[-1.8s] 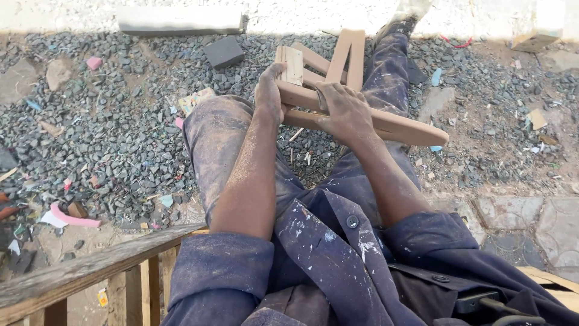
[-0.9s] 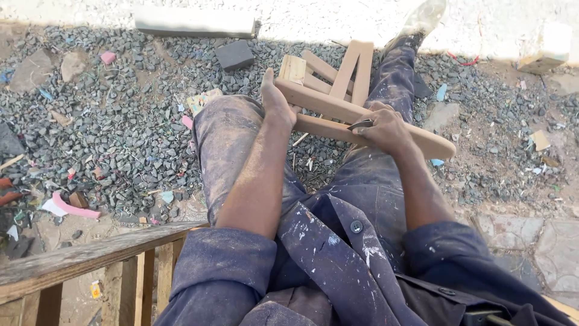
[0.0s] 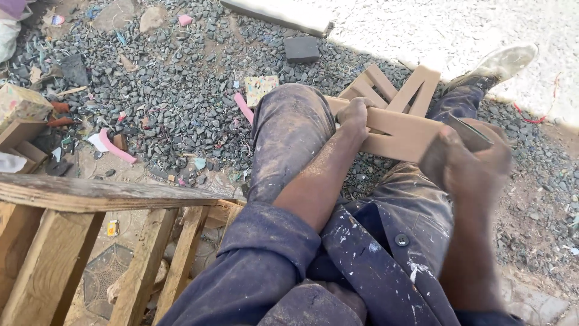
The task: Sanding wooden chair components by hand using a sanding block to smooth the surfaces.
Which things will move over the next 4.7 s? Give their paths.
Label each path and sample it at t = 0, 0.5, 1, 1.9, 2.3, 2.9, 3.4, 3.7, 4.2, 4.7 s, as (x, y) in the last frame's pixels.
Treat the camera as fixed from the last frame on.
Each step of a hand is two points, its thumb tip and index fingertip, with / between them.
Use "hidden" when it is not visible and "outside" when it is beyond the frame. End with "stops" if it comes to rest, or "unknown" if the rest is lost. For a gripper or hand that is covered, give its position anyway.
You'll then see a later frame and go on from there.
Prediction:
V-shaped wooden chair leg with rounded tip: (398, 134) (370, 115) (373, 127) (377, 125) (377, 123) (372, 124) (381, 123) (380, 119) (371, 139) (378, 115)
folded dark sandpaper: (452, 149) (399, 124) (453, 125) (424, 125) (402, 124) (382, 143) (391, 134) (399, 115) (386, 103) (399, 107)
left hand: (367, 102)/(363, 110) (361, 107)/(346, 110) (354, 110)/(349, 108) (374, 86)/(356, 103) (371, 77)/(380, 110) (360, 75)/(374, 108) (373, 78)/(375, 110) (380, 87)/(376, 113) (386, 81)/(384, 111) (379, 88)/(377, 112)
right hand: (450, 132)/(459, 124) (406, 103)/(405, 117) (490, 102)/(470, 107) (403, 117)/(421, 99) (381, 126)/(409, 110) (391, 135)/(395, 112) (385, 138)/(403, 121) (387, 120)/(420, 96) (377, 115)/(398, 82) (374, 108)/(411, 84)

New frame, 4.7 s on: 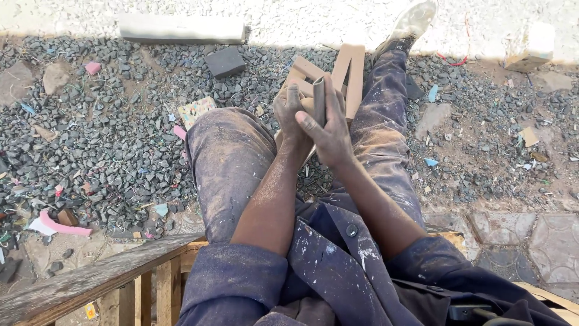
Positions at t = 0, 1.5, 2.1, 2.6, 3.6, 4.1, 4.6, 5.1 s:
V-shaped wooden chair leg with rounded tip: (308, 110) (317, 123) (323, 136) (323, 122) (299, 113) (299, 138) (297, 111) (310, 114)
folded dark sandpaper: (319, 101) (339, 121) (335, 109) (332, 98) (347, 111) (309, 109) (256, 83) hidden
left hand: (298, 85)/(306, 108) (294, 85)/(310, 105) (308, 92)/(320, 109) (303, 89)/(317, 107) (257, 80)/(283, 99) (276, 71)/(300, 90) (251, 72)/(250, 66) (315, 90)/(309, 70)
right hand: (295, 111)/(325, 74) (340, 140)/(333, 101) (312, 108)/(318, 100) (325, 105)/(325, 88) (336, 122)/(350, 101) (309, 113)/(315, 117) (312, 101)/(305, 107) (301, 92)/(307, 86)

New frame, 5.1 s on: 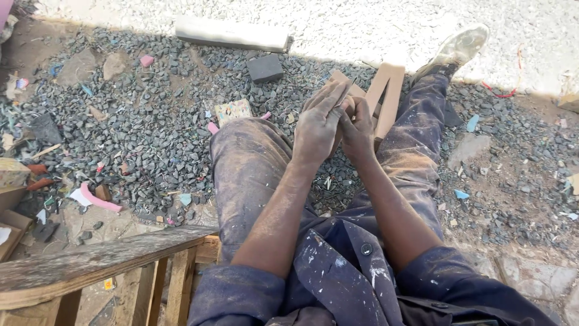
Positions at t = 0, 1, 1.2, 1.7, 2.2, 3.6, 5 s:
V-shaped wooden chair leg with rounded tip: (340, 127) (331, 115) (332, 117) (330, 118) (334, 119) (336, 120) (334, 143)
left hand: (349, 105)/(346, 85) (328, 98)/(326, 84) (325, 96)/(325, 89) (327, 93)/(326, 83) (328, 95)/(332, 95) (321, 90)/(329, 89) (342, 99)/(347, 86)

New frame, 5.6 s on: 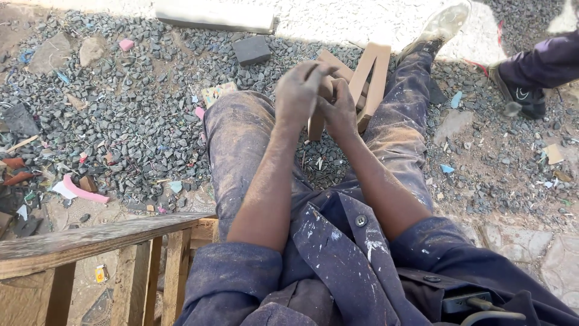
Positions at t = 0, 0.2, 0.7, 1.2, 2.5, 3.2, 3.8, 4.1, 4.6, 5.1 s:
V-shaped wooden chair leg with rounded tip: (318, 109) (318, 104) (321, 103) (321, 102) (322, 106) (330, 105) (329, 109) (324, 107) stops
folded dark sandpaper: (324, 83) (322, 68) (330, 76) (354, 76) (339, 102) (359, 98) (353, 98) (349, 92) (341, 95) (343, 91)
left hand: (326, 69)/(326, 71) (317, 63)/(320, 67) (325, 63)/(323, 74) (327, 97)/(323, 88) (323, 106)/(320, 100) (323, 111)/(325, 106) (321, 116)/(327, 108) (316, 112)/(319, 103) (318, 107)/(318, 97) (319, 109)/(317, 99)
right hand: (311, 97)/(323, 91) (307, 95)/(324, 89) (329, 76)/(328, 68) (369, 74)/(373, 68) (336, 115)/(336, 84) (353, 115)/(350, 93) (352, 115)/(346, 100) (351, 105)/(342, 83) (342, 107)/(332, 92) (349, 107)/(331, 91)

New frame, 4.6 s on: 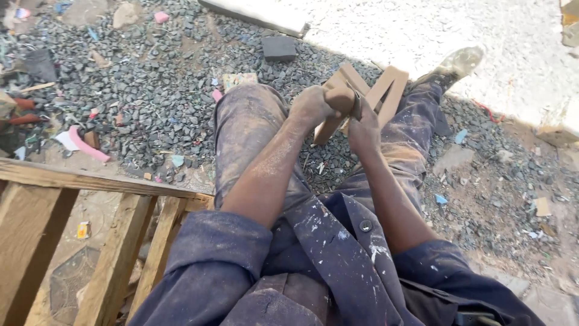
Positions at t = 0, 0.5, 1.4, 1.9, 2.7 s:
V-shaped wooden chair leg with rounded tip: (336, 109) (337, 111) (340, 114) (340, 108) (321, 81)
folded dark sandpaper: (356, 106) (360, 102) (358, 118) (357, 130) (322, 138)
left hand: (332, 113)/(334, 104) (333, 116)/(333, 107) (337, 117)/(334, 108) (348, 103)/(342, 95) (305, 49)/(306, 58)
right hand: (355, 116)/(349, 101) (361, 118)/(348, 99) (359, 131)/(354, 112) (350, 144)/(351, 127) (320, 147)/(321, 127)

